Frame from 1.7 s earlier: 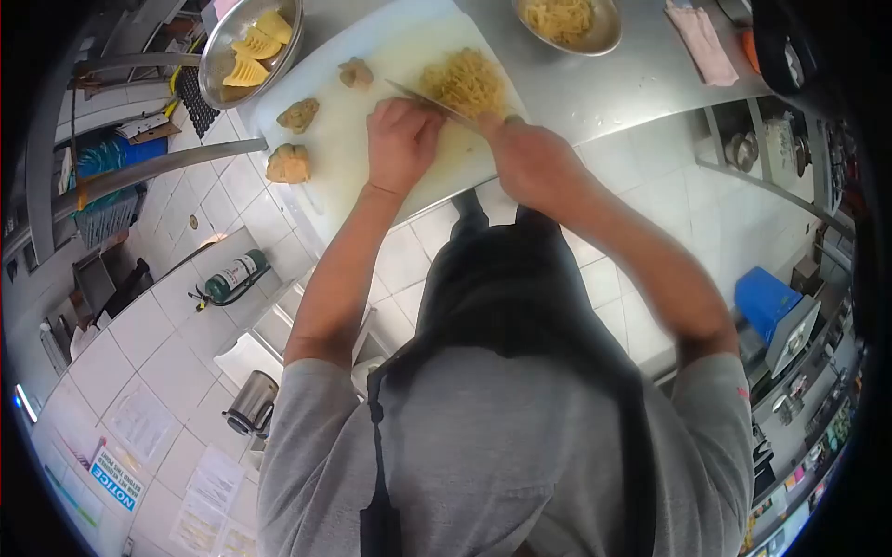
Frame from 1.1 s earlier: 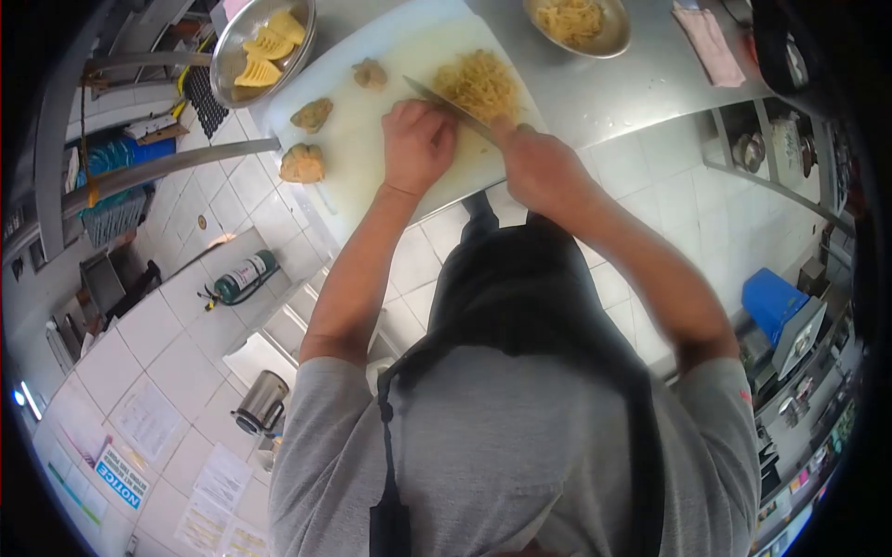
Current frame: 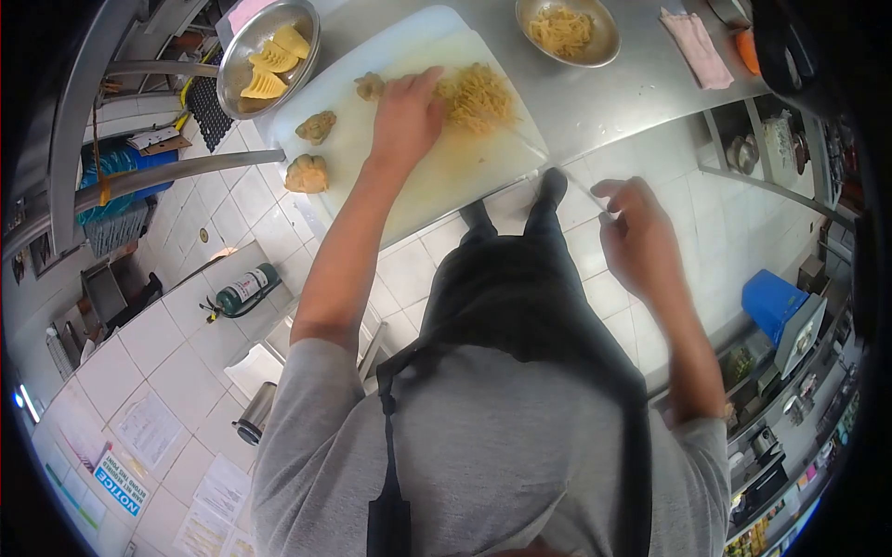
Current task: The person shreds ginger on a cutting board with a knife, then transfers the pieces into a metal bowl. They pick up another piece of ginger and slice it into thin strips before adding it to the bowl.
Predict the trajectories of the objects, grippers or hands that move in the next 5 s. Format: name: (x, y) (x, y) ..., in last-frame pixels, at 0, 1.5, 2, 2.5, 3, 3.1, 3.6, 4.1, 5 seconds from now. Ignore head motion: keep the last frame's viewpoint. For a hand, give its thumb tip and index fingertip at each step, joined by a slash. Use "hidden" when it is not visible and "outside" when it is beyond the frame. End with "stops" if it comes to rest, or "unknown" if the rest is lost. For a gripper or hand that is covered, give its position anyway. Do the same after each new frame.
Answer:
steel cleaver: (555, 166) (453, 154) (632, 74) (701, 101) (697, 96) (698, 97) (694, 103) (683, 96) (658, 22)
pile of shredded ginger: (477, 97) (433, 132) (501, 72) (566, 26) stops
left hand: (437, 106)/(441, 72) (426, 116)/(408, 91) outside (589, 3)/outside (568, 6)/outside (576, 2)/outside (537, 89)/(545, 84) (565, 84)/(566, 88) (614, 39)/(612, 3)
right hand: (610, 220)/(602, 196) (479, 196)/(474, 183) (642, 143)/(635, 122) (714, 151)/(701, 139) (716, 143)/(703, 131) (716, 146)/(702, 133) (713, 151)/(701, 139) (712, 146)/(700, 133) (697, 69)/(682, 52)

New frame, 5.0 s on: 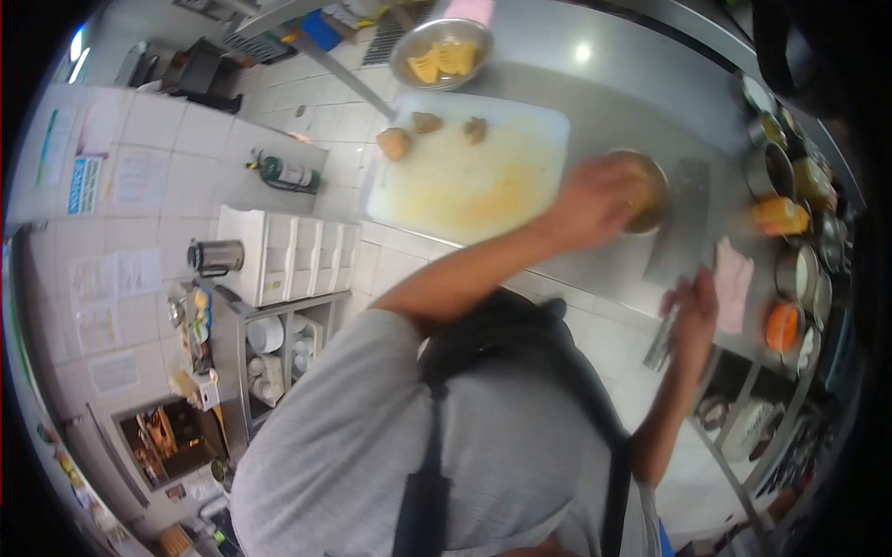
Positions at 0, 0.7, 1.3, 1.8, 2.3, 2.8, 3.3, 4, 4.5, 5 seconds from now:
steel cleaver: (680, 227) (528, 213) (521, 198) (519, 197) (532, 207) (531, 205) (531, 204) (529, 204) (526, 215) (524, 211)
large round ginger chunk: (394, 143) (379, 138) (363, 133) (409, 173) stops
flat knobbly ginger piece: (426, 123) (426, 123) (426, 123) (426, 123) (403, 113) (410, 141) (434, 166) (490, 190) (495, 207) (507, 211)
left hand: (626, 212)/(644, 187) (395, 128)/(393, 109) (341, 123)/(374, 119) (419, 155)/(412, 133) (374, 112)/(411, 105) (359, 131)/(406, 116) (376, 130)/(443, 139) (479, 178)/(498, 191) (501, 205)/(487, 198) (502, 226)/(506, 204)
right hand: (682, 277)/(684, 261) (552, 266)/(552, 250) (539, 244)/(541, 227) (542, 240)/(544, 223) (554, 254)/(555, 235) (553, 251)/(555, 235) (553, 252)/(557, 235) (549, 259)/(551, 240) (542, 262)/(544, 245) (544, 264)/(544, 247)

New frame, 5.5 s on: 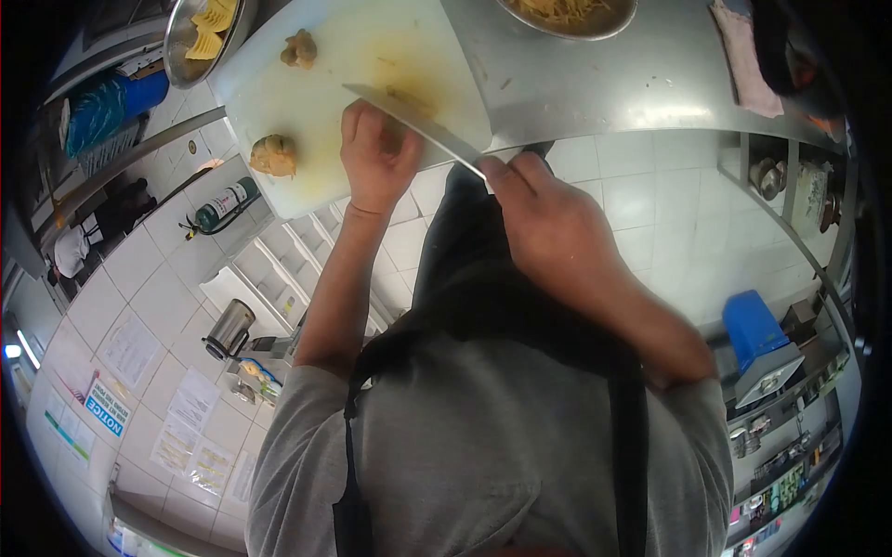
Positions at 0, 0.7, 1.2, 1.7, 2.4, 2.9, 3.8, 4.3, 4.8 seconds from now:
steel cleaver: (414, 123) (406, 108) (404, 107) (398, 99) (418, 110) (424, 134) (403, 111) (408, 110) (418, 114)
right hand: (513, 203)/(498, 163) (500, 192)/(483, 150) (496, 191)/(480, 154) (486, 180)/(475, 142) (502, 184)/(497, 159) (513, 223)/(508, 189) (485, 192)/(483, 168) (486, 189)/(484, 166) (490, 185)/(490, 167)

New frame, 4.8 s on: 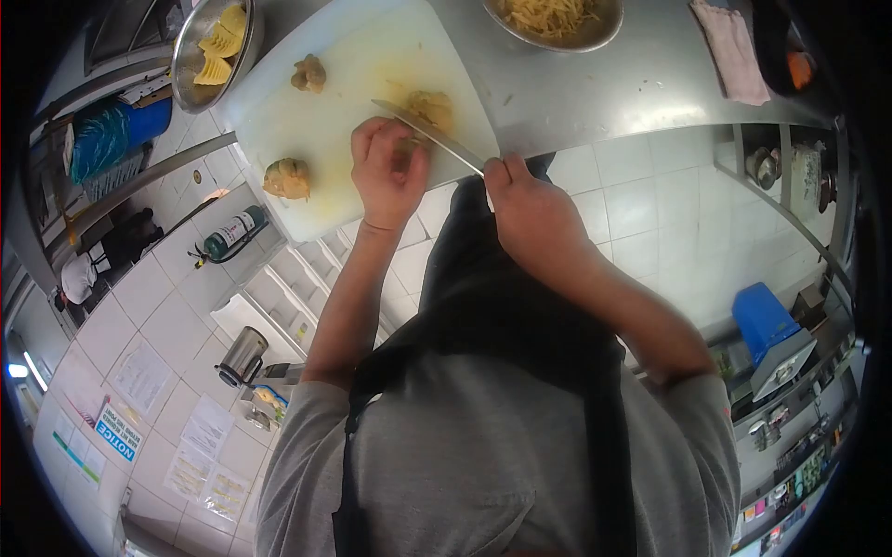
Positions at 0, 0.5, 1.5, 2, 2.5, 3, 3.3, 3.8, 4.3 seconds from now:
steel cleaver: (429, 132) (442, 122) (426, 138) (419, 136) (423, 133) (426, 131) (431, 132) (503, 158) (437, 120)
right hand: (502, 197)/(501, 179) (512, 173)/(510, 160) (518, 219)/(512, 194) (502, 209)/(501, 190) (495, 203)/(496, 188) (497, 202)/(498, 187) (504, 194)/(505, 185) (551, 178)/(564, 178) (518, 198)/(515, 178)

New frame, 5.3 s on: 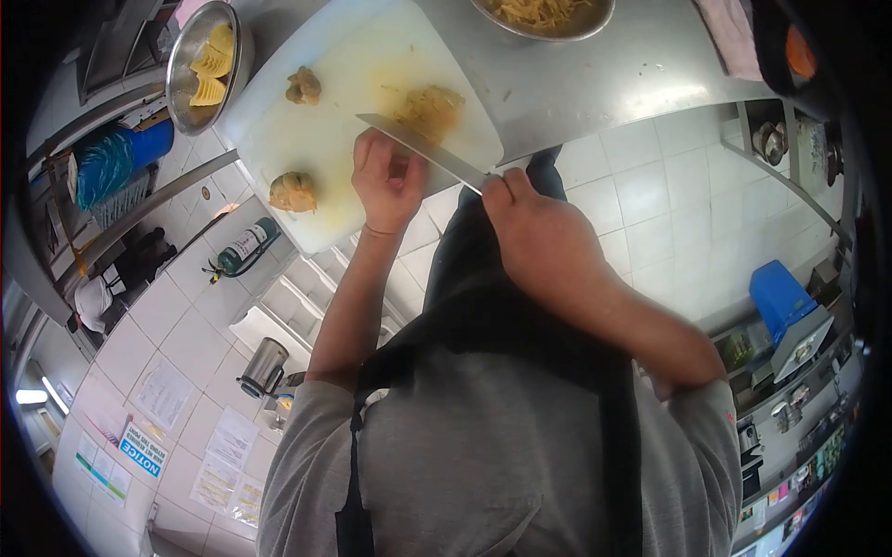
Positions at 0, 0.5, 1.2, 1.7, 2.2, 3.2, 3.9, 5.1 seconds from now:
steel cleaver: (422, 148) (421, 140) (425, 135) (507, 167) (432, 157) (414, 138) (419, 138) (492, 94)
flat knobbly ginger piece: (400, 157) (403, 152) (408, 148) (408, 146) (400, 162) (399, 156) (405, 156) (313, 153)
left hand: (416, 152)/(405, 132) (418, 150)/(406, 131) (421, 148)/(406, 130) (425, 148)/(404, 134) (414, 152)/(402, 130) (418, 149)/(403, 132) (421, 152)/(405, 136) (439, 125)/(409, 78)
right hand: (505, 216)/(503, 195) (500, 205)/(498, 189) (507, 194)/(509, 180) (567, 219)/(573, 208) (518, 231)/(515, 210) (497, 208)/(498, 191) (493, 197)/(492, 183) (551, 149)/(559, 135)

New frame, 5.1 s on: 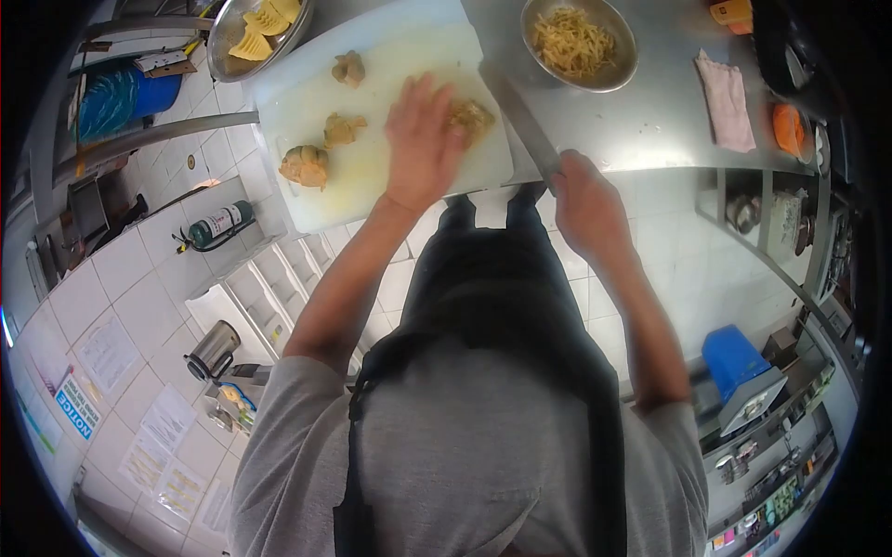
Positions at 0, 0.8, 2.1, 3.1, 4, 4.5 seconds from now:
steel cleaver: (521, 120) (508, 128) (490, 117) (489, 119) (483, 121) (479, 117)
left hand: (468, 135)/(455, 87) (475, 128)/(475, 120) (472, 128)/(476, 120) (468, 126)/(472, 118) stops
right hand: (560, 175)/(568, 166) (578, 192)/(573, 176) (564, 173)/(560, 160) (561, 176)/(555, 158) (556, 175)/(551, 159) (550, 169)/(545, 150)

